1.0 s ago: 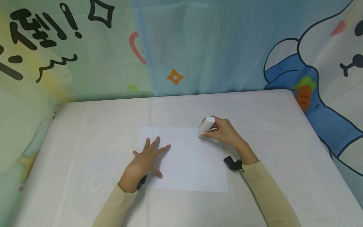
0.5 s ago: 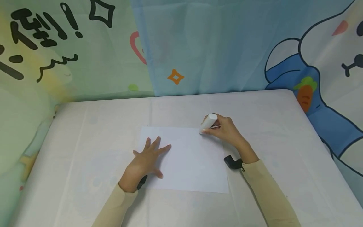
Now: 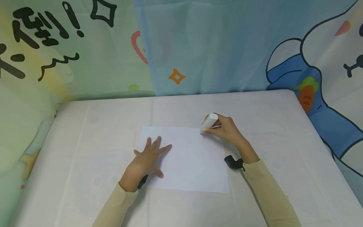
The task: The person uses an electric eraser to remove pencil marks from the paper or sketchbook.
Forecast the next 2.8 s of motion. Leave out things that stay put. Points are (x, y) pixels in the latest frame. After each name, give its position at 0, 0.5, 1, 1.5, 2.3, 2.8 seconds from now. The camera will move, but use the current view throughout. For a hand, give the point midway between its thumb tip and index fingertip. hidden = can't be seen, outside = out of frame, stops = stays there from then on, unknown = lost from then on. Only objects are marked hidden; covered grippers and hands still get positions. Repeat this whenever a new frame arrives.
white electric eraser: (209, 122) (208, 125) (208, 128) (208, 130) (209, 128) hidden

